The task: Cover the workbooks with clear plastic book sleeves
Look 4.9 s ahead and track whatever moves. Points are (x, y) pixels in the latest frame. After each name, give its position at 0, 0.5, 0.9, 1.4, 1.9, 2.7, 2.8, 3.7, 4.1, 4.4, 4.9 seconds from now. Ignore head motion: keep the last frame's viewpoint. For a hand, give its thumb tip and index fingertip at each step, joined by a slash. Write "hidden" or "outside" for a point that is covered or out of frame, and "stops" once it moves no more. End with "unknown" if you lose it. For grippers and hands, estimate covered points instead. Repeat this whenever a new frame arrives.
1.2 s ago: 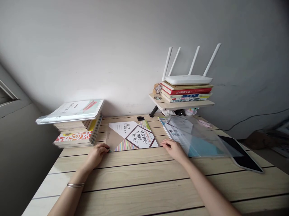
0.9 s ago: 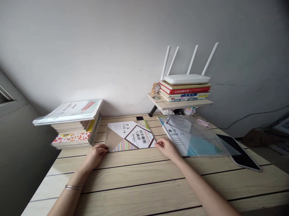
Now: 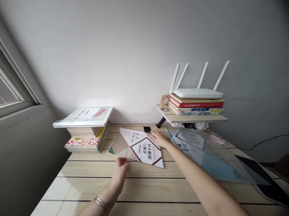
left hand: (127, 162)/(125, 159) (122, 141)/(123, 139) (120, 147)/(123, 146) (126, 160)/(125, 161) (116, 160)/(117, 163) (119, 152)/(119, 151) (116, 152)/(118, 149) (128, 147)/(130, 143) (130, 157)/(134, 154) (126, 165)/(128, 166) (121, 153)/(120, 152)
right hand: (152, 136)/(150, 132) (152, 153)/(151, 147) (151, 149)/(149, 145) (130, 162)/(131, 162) (157, 161)/(156, 162) (148, 160)/(150, 162) (146, 170)/(150, 176) (148, 140)/(150, 145) (143, 147)/(141, 144) (138, 168)/(137, 170) (155, 160)/(154, 162)

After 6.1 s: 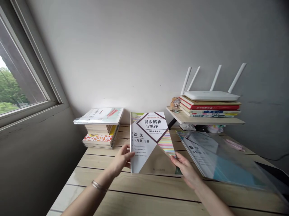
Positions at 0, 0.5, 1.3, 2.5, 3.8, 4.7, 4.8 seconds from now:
beige and white Chinese workbook: (152, 143) (141, 138) (112, 111) (103, 116) stops
left hand: (136, 151)/(134, 150) (130, 135)/(129, 133) (84, 112)/(83, 110) (79, 122)/(83, 123) (86, 117)/(85, 114) (144, 163)/(145, 156) (144, 164)/(145, 155)
right hand: (170, 156)/(165, 151) (165, 147)/(166, 146) (129, 108)/(128, 109) (117, 119)/(119, 119) (120, 120)/(122, 118) (181, 159)/(175, 158) (190, 158)/(187, 155)

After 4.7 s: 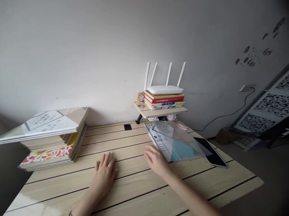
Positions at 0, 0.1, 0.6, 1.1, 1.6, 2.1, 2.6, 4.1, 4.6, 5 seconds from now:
blue and white math workbook: (171, 142) (171, 142) (172, 141) (173, 141) (164, 145) (140, 171) (138, 170) (130, 172) (125, 174) (125, 173)
clear plastic book sleeve: (179, 141) (179, 141) (181, 140) (180, 141) (173, 147) (151, 169) (153, 164) (167, 145) stops
left hand: (114, 168)/(116, 159) (114, 169)/(115, 158) (115, 171)/(116, 159) (116, 172)/(116, 159) (115, 171)/(116, 160) (115, 169)/(116, 167) (115, 174)/(115, 164) (106, 171)/(109, 163) (100, 174)/(106, 168) (102, 172)/(107, 167)
right hand: (146, 154)/(142, 155) (154, 150)/(152, 148) (160, 150)/(158, 147) (162, 148)/(156, 143) (154, 150)/(148, 146) (123, 172)/(120, 166) (156, 157)/(158, 151) (145, 148)/(143, 148) (159, 152)/(161, 147) (161, 151)/(162, 148)

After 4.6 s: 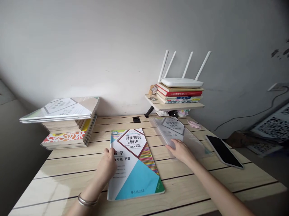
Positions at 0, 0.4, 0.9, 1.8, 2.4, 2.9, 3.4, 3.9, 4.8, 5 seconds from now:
clear plastic book sleeve: (180, 138) (180, 140) (176, 139) (133, 150) (132, 148) (141, 148) (146, 148) (155, 148) (156, 143) (149, 143)
clear plastic book sleeve: hidden hidden hidden (154, 145) (161, 144) (163, 146) (219, 104) hidden hidden (190, 136)
left hand: (110, 159)/(116, 154) (112, 157)/(117, 153) (114, 157)/(118, 152) (108, 149)/(109, 150) (104, 147)/(106, 147) (111, 142)/(114, 142) (156, 169)/(139, 148) (145, 165)/(149, 156) (149, 156)/(148, 145) (139, 149)/(142, 144)
right hand: (169, 145)/(170, 140) (170, 144)/(171, 141) (181, 142)/(177, 133) (151, 145)/(153, 135) (162, 139)/(162, 141) (148, 154)/(140, 148) (208, 126)/(201, 121) unknown

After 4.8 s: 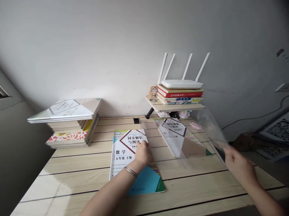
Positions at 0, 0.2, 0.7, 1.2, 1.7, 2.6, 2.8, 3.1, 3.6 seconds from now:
blue and white math workbook: (134, 160) (134, 160) (134, 160) (134, 160) (134, 160) (135, 160) (135, 160) (135, 159) (146, 158)
clear plastic book sleeve: (154, 144) (147, 143) (122, 153) (121, 153) (122, 155) (103, 160) (104, 138) (93, 134) (89, 180)
clear plastic book sleeve: hidden (190, 138) (192, 145) (193, 149) (190, 147) stops
left hand: (149, 156)/(147, 146) (138, 150)/(142, 144) (98, 169)/(99, 160) (95, 169)/(96, 160) (94, 171)/(96, 161) (116, 146)/(120, 144) (92, 123)/(94, 122) (52, 148)/(53, 146) (73, 205)/(53, 194)

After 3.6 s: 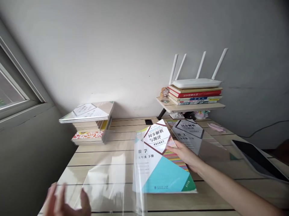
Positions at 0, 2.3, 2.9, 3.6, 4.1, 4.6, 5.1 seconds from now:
blue and white math workbook: (160, 157) hidden (169, 152) (169, 152) (171, 155) stops
clear plastic book sleeve: (108, 171) (139, 162) stops
left hand: (97, 190)/(83, 177) (166, 178)/(160, 159) (148, 166)/(148, 150) (149, 166)/(148, 152) (146, 162)/(147, 152) (143, 142)/(141, 136) (137, 143)/(138, 143)

